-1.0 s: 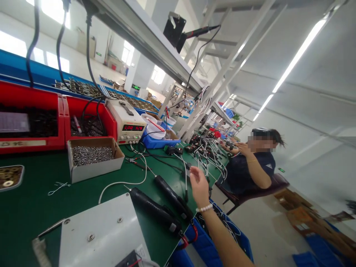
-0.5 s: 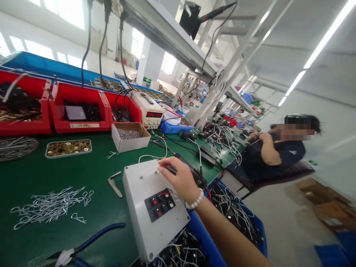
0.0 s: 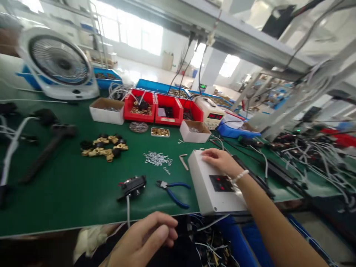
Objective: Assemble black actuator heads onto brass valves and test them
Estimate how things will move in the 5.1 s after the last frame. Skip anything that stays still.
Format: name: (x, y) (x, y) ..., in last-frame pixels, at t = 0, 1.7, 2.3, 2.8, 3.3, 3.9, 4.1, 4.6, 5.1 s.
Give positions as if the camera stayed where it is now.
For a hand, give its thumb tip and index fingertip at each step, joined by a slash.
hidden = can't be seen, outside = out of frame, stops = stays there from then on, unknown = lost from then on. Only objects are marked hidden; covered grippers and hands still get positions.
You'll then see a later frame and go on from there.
black actuator head with cable: (132, 187) (149, 212) (139, 208) (141, 189) (134, 188) (134, 188) (134, 188) (134, 188) (142, 182)
brass valve with black collar: (86, 148) (86, 148) (86, 148) (86, 148) (132, 201) (151, 220) (154, 220) (157, 210) (150, 222)
left hand: (169, 227)/(176, 230) (146, 231)/(146, 194) (135, 193)/(138, 202) (89, 152)/(92, 146) (140, 200)/(134, 189) (163, 234)/(157, 201) (163, 235)/(157, 202) (142, 179)/(134, 170) (135, 176)/(146, 169)
right hand: (201, 157)/(200, 157) (208, 195)/(201, 171) (134, 229)/(141, 190) (147, 191)/(155, 176) (138, 216)/(144, 189) (158, 218)/(156, 201) (162, 219)/(158, 201) (163, 215)/(162, 194) (158, 221)/(152, 204)

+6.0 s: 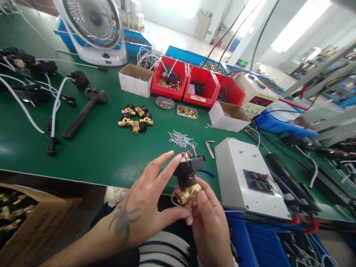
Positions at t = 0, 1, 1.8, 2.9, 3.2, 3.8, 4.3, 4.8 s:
black actuator head with cable: (189, 166) (185, 174) (166, 162) (176, 173) (177, 174) (168, 165) (165, 164) (163, 165)
brass valve with black collar: (189, 191) (189, 202) (166, 178) (176, 195) (175, 198) (166, 183) (163, 182) (160, 184)
blue-handled cutting pliers: (206, 173) (206, 173) (206, 173) (206, 173) (206, 173) (206, 173) (192, 172) (193, 185)
metal retaining clip: hidden hidden hidden (181, 179) (178, 182) (170, 174) (168, 172) (167, 171)
left hand: (188, 204)/(181, 155) (184, 206)/(180, 168) (167, 182)/(163, 155) (176, 202)/(175, 161) (178, 205)/(176, 163) (172, 189)/(169, 157) (168, 187)/(166, 156) (168, 187)/(166, 156)

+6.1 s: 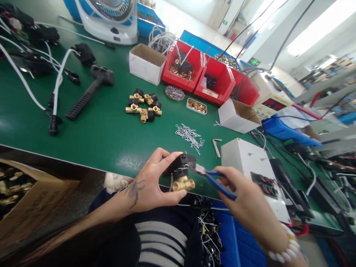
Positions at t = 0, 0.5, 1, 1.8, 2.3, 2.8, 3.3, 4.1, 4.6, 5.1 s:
brass valve with black collar: (183, 184) (185, 182) (185, 183) (186, 185) (187, 185) (186, 185) (187, 187) (186, 192) (188, 186) (188, 186)
blue-handled cutting pliers: (211, 178) (300, 161) (288, 174) (209, 182) (265, 178) (250, 182) (225, 178) (184, 181) (273, 179) (306, 190)
left hand: (182, 189)/(185, 154) (183, 190)/(186, 153) (184, 190)/(186, 153) (184, 189)/(187, 154) (185, 189)/(188, 154) (185, 190)/(187, 155) (185, 191)/(188, 155) (187, 193)/(192, 159) (188, 191)/(191, 156) (187, 191)/(190, 156)
right hand: (223, 178)/(218, 171) (242, 171)/(246, 164) (237, 176)/(236, 169) (225, 184)/(221, 181) (237, 176)/(235, 172) (232, 179)/(230, 178) (228, 179)/(225, 176) (194, 173)/(187, 171) (233, 170)/(234, 166) (241, 182)/(241, 177)

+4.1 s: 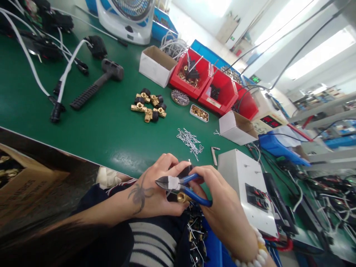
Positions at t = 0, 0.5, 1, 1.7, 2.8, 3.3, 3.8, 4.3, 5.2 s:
blue-handled cutting pliers: (182, 186) (268, 193) (297, 206) (306, 210) (273, 199) (199, 193) (274, 193) (206, 192) (197, 207)
left hand: (183, 199)/(192, 165) (185, 196)/(191, 162) (183, 196)/(190, 161) (183, 196)/(191, 162) (183, 196)/(190, 162) (183, 197)/(192, 164) (183, 196)/(192, 163) (183, 196)/(191, 162) (182, 198)/(181, 184)
right hand: (193, 179)/(187, 177) (231, 180)/(232, 177) (237, 192)/(237, 188) (240, 189)/(238, 186) (234, 188)/(230, 187) (220, 192)/(213, 190) (236, 186)/(233, 185) (220, 193)/(214, 193) (192, 198)/(184, 182)

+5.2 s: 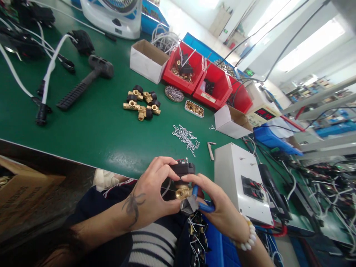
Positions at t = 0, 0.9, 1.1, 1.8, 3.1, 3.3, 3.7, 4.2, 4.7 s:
blue-handled cutting pliers: (194, 202) (217, 190) (204, 187) (241, 194) (244, 190) (200, 185) (199, 182) (225, 183) (237, 188)
left hand: (179, 194)/(178, 181) (179, 193)/(176, 179) (179, 192)/(175, 178) (178, 192)/(175, 178) (179, 191)/(173, 178) stops
right hand: (189, 194)/(181, 179) (222, 189)/(216, 185) (221, 190)/(214, 186) (227, 184)/(222, 181) (229, 180)/(226, 176) (220, 184)/(211, 182) (216, 186)/(206, 183) (225, 180)/(219, 176) (223, 181)/(218, 177)

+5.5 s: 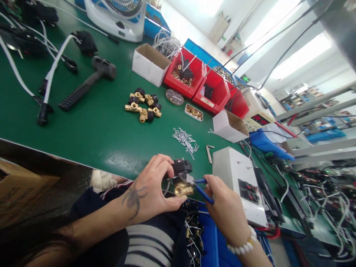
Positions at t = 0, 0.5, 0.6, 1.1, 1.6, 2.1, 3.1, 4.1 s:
black actuator head with cable: (180, 168) (182, 170) (183, 171) (192, 179) (227, 220) (233, 228) (211, 234) (207, 241)
brass valve with black collar: (183, 190) (183, 190) (183, 191) (189, 212) outside outside outside hidden
blue-handled cutting pliers: (197, 185) (211, 180) (190, 184) (197, 176) hidden hidden hidden hidden
metal retaining clip: hidden hidden hidden hidden (217, 242) (225, 251) outside hidden
left hand: (179, 193)/(173, 179) (179, 196)/(174, 178) (180, 196)/(174, 177) (184, 210)/(183, 188) outside/(222, 253) (213, 248)/(223, 262) (227, 239)/(216, 204) outside/(211, 211)
right hand: (217, 185)/(208, 181) (212, 186)/(204, 179) (206, 189)/(199, 182) (193, 178)/(199, 160) (226, 250)/(233, 187) (240, 258)/(237, 208) (235, 158)/(234, 155) (241, 154)/(237, 157)

